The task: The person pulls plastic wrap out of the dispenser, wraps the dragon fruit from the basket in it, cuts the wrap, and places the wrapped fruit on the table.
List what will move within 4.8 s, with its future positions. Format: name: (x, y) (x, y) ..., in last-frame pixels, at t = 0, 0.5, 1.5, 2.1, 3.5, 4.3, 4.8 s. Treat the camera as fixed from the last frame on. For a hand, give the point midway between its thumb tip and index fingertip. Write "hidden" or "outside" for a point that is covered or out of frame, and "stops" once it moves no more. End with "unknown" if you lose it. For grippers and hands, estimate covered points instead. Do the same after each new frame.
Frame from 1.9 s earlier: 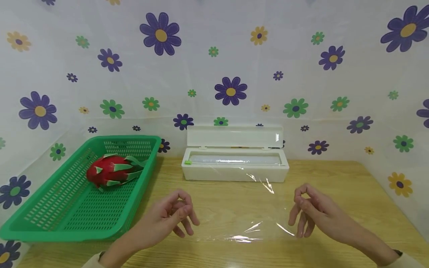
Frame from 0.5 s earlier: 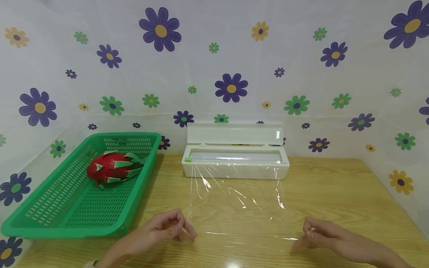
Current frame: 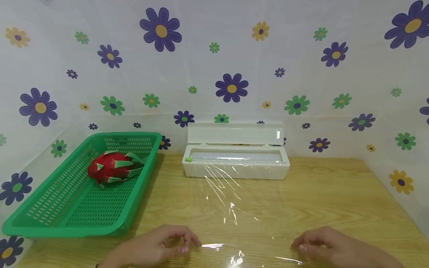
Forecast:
left hand: (184, 242) (186, 255) (186, 266) (186, 253) (187, 230) (186, 212) (188, 199)
right hand: (287, 240) (286, 259) (293, 264) (286, 250) (271, 226) (271, 229) (271, 230)

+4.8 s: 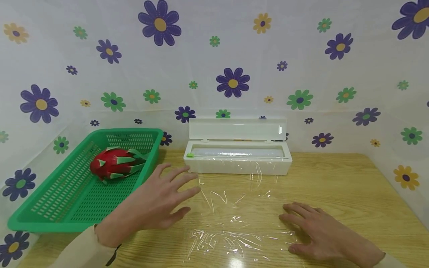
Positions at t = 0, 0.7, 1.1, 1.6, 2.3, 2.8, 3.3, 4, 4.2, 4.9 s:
left hand: (190, 195) (170, 159) (150, 146) (135, 140) (126, 158) (126, 162) (121, 155) stops

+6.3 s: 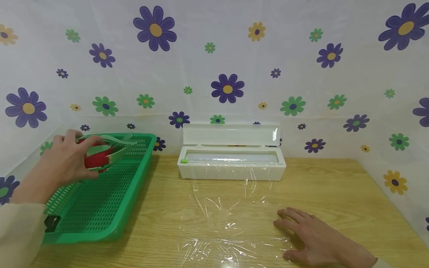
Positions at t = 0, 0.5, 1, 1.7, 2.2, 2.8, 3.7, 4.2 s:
red dragon fruit: (95, 155) (99, 155) (109, 156) (119, 158) (128, 160) (140, 163) (169, 174) (182, 181)
left hand: (103, 156) (107, 157) (114, 159) (122, 161) (132, 164) (143, 169) (169, 180) (182, 186)

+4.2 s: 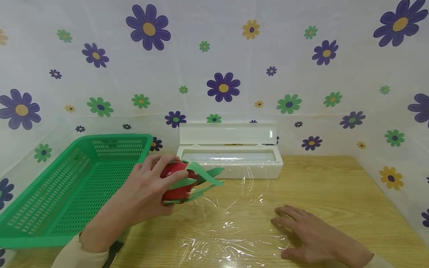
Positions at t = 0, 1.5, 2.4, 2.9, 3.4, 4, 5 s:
red dragon fruit: (178, 182) (209, 193) (223, 195) (229, 200) (230, 200) (231, 201) (231, 205)
left hand: (178, 187) (205, 196) (221, 198) (225, 200) (225, 201) (229, 201) (231, 208)

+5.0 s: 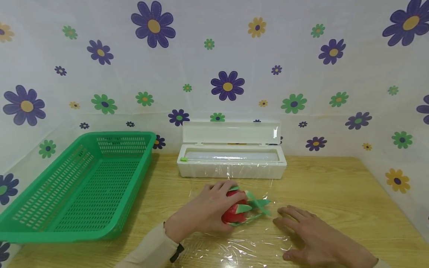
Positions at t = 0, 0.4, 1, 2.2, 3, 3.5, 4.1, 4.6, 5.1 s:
clear plastic wrap sheet: (231, 217) (231, 217) (231, 217) (233, 212) (234, 207) (233, 204) stops
left hand: (233, 208) (232, 205) (196, 253) (184, 230) (182, 218) (182, 207) (183, 202) (183, 201) (183, 205)
right hand: (266, 231) (266, 231) (269, 228) (273, 259) (279, 225) (267, 252) (276, 237) (270, 236) (269, 230)

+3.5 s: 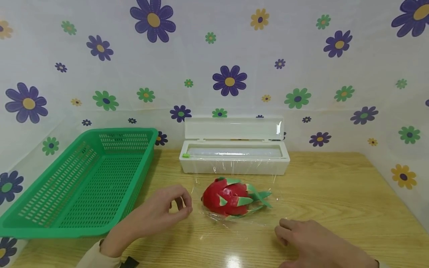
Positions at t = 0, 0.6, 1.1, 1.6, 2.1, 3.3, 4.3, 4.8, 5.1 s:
clear plastic wrap sheet: (235, 201) (236, 200) (236, 200) (236, 200) (237, 198) (237, 197) (237, 194) (237, 191) (236, 190)
left hand: (185, 204) (186, 199) (186, 198) (185, 201) (182, 211) (179, 204) (181, 190) (190, 179) (195, 174)
right hand: (270, 248) (279, 234) (273, 232) (272, 227) (283, 217) (283, 209) (281, 193) (271, 176) (264, 168)

